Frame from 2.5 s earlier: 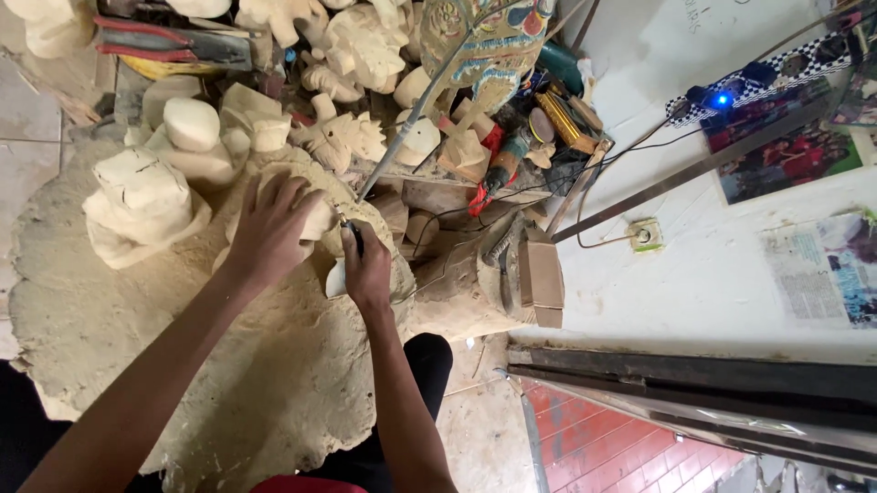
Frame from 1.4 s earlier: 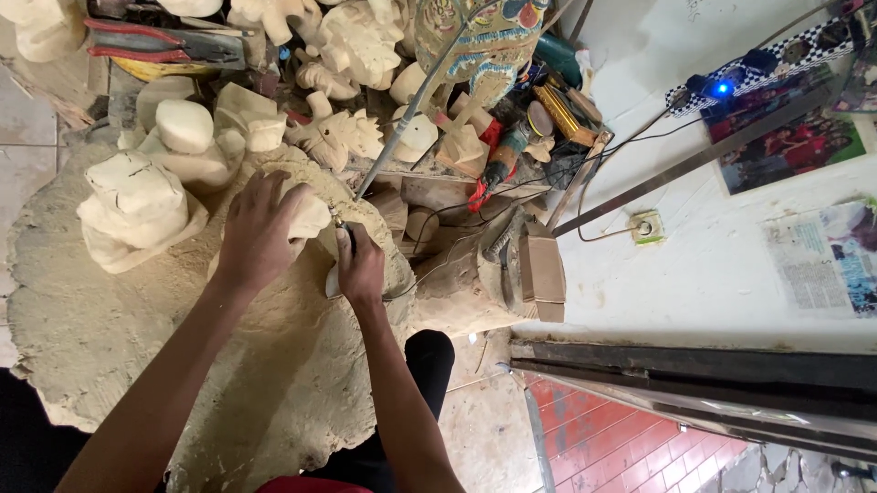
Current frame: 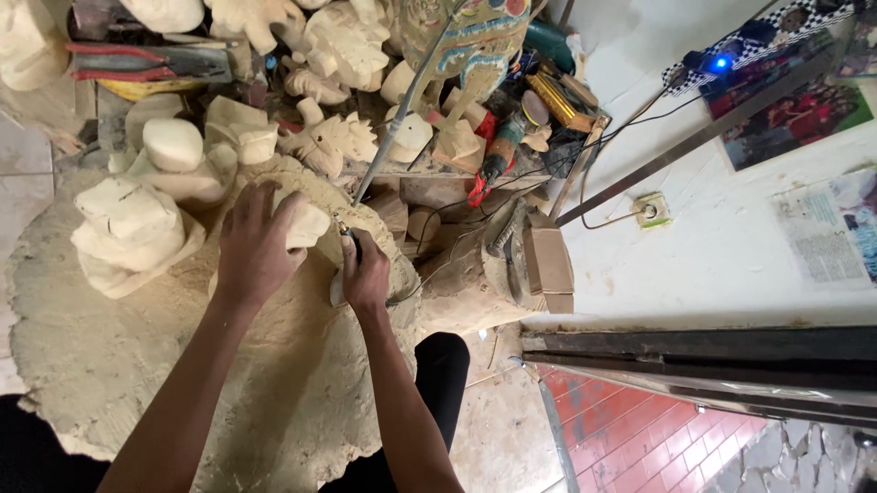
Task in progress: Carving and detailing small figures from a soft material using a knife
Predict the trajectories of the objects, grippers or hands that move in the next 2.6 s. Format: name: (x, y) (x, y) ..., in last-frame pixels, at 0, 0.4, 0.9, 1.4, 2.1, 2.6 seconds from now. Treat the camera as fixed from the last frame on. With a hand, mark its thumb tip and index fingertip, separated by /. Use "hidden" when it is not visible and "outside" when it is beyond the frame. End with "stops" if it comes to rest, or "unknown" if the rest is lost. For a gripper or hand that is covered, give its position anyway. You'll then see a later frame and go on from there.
black rotary carving tool: (351, 245) (344, 250) (344, 249) (340, 252) (341, 251) (338, 257)
right hand: (346, 237)/(345, 233) (338, 245)/(339, 240) (338, 245)/(339, 238) (334, 248)/(335, 240) (333, 248)/(336, 240) (328, 255)/(332, 244)

